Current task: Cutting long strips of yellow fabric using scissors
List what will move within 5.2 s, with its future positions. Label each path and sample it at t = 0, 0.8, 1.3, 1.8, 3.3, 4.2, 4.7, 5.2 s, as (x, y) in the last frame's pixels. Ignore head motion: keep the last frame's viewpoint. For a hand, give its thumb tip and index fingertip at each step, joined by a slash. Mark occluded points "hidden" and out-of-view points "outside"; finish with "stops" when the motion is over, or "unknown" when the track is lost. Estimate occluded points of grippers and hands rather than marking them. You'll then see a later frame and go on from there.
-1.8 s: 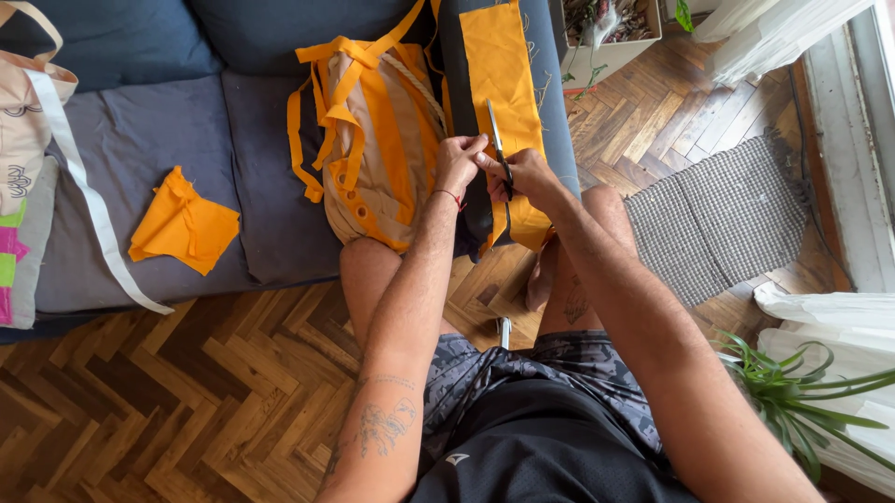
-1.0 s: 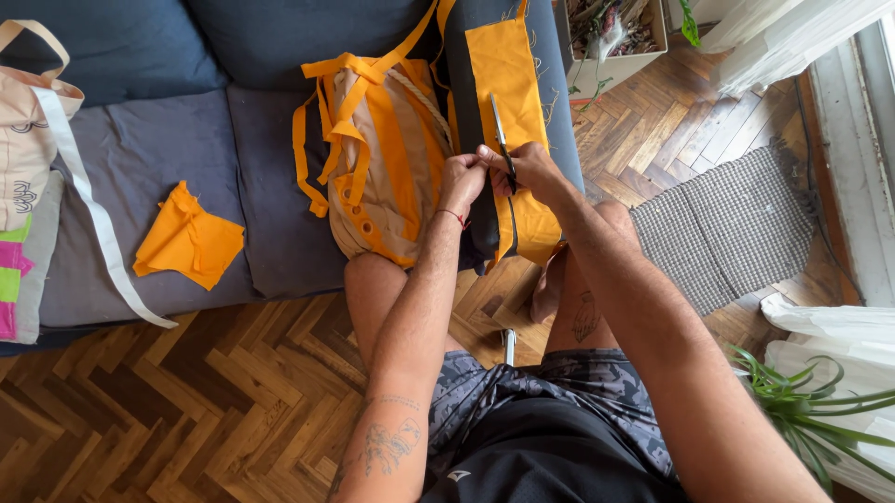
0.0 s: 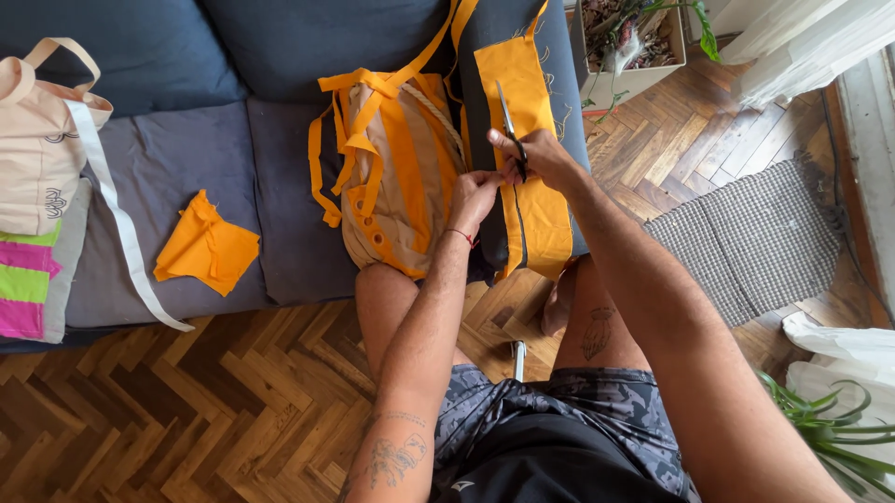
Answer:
black-handled scissors: (510, 131) (505, 111) (504, 100) (503, 76) (566, 156) stops
yellow fabric strip: (508, 196) (503, 173) (501, 169) (497, 166) (549, 354) (496, 289) (551, 308) (567, 360)
yellow fabric strip: (316, 161) (316, 161) (316, 161) (316, 161) (316, 161) (330, 186) (51, 317) (148, 406)
yellow fabric strip: (361, 123) (361, 123) (361, 123) (361, 123) (361, 123) (361, 123) (292, 234) (284, 470)
left hand: (505, 172)/(506, 179) (503, 170)/(502, 179) (502, 171)/(503, 183) (500, 170)/(499, 179) (463, 385)/(457, 380) (325, 233)/(314, 233) outside (21, 386)/(42, 394)
right hand: (485, 136)/(505, 160) (483, 115)/(504, 136) (473, 92)/(494, 124) (478, 90)/(491, 108) (554, 302)/(548, 269) (495, 274)/(491, 284) (545, 267)/(542, 275) (556, 309)/(552, 327)

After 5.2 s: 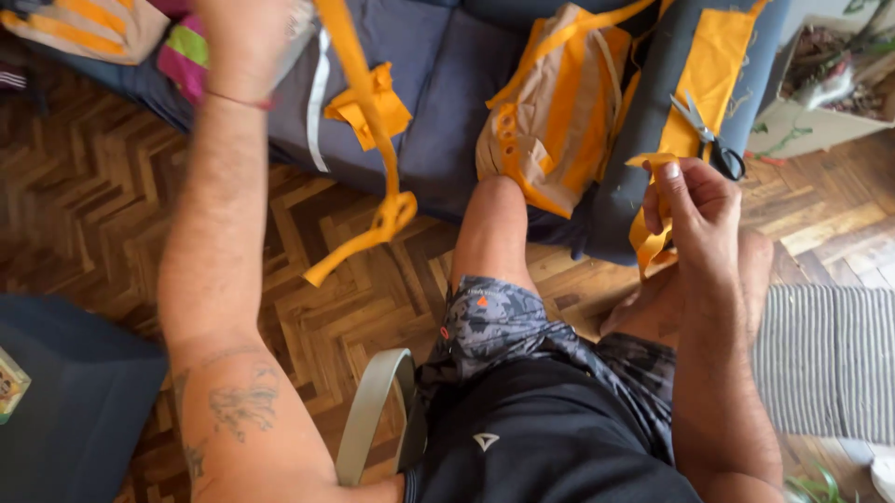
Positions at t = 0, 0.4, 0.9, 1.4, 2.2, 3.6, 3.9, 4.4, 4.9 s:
yellow fabric strip: (647, 217) (544, 228) (517, 298) (494, 387) (457, 463) (334, 393) outside (467, 467) (424, 354)
yellow fabric strip: (358, 77) (479, 158) (494, 272) (485, 344) (442, 403) (336, 361) (396, 437) (475, 437) (421, 354)
yellow fabric strip: (375, 232) (407, 265) stops
left hand: outside (483, 124)/(477, 105) (481, 257)/(486, 254) (471, 415)/(493, 400) outside/(369, 500) (244, 498)/(297, 457) outside/(387, 477) (333, 412)/(350, 374) (415, 335)/(404, 324)
right hand: (662, 161)/(649, 183) (539, 169)/(533, 159) (504, 254)/(502, 251) (498, 380)/(503, 383) (436, 435)/(449, 413) (449, 419)/(462, 375) outside/(408, 446) (468, 423)/(465, 414) (442, 365)/(455, 351)

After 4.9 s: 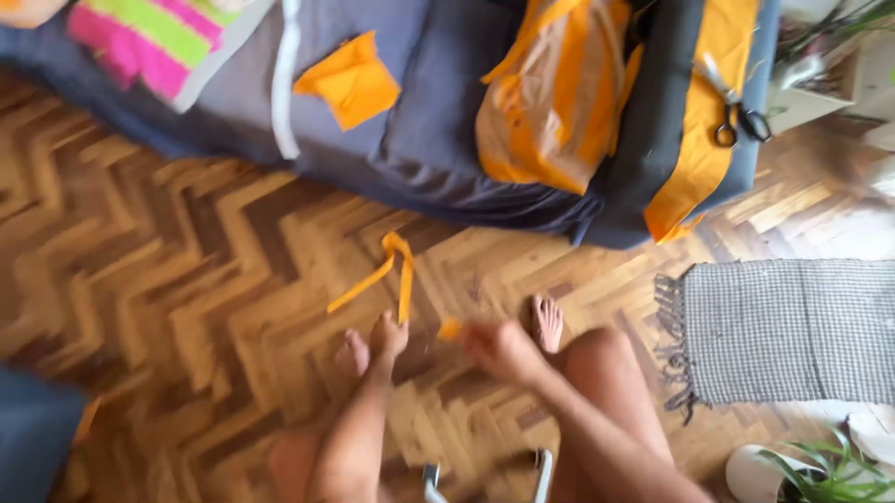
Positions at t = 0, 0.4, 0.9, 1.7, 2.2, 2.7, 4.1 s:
yellow fabric strip: (450, 330) (476, 312) (489, 291) (504, 240) (494, 238) (517, 216) outside
yellow fabric strip: (447, 330) (471, 309) (484, 291) (499, 239) (490, 240) (513, 215) outside
yellow fabric strip: (393, 251) (393, 251) (395, 216) (463, 159) (367, 60) hidden outside
long yellow fabric strip: (531, 35) (531, 35) (531, 35) outside outside hidden outside
left hand: (408, 315)/(392, 304) (403, 304)/(387, 290) (405, 233)/(400, 234) (508, 18)/(498, 18) outside unknown
right hand: (473, 340)/(485, 322) (531, 281)/(543, 265) (535, 272)/(549, 262) (459, 249)/(464, 260) (443, 250)/(452, 252) (462, 215)/(467, 222) outside

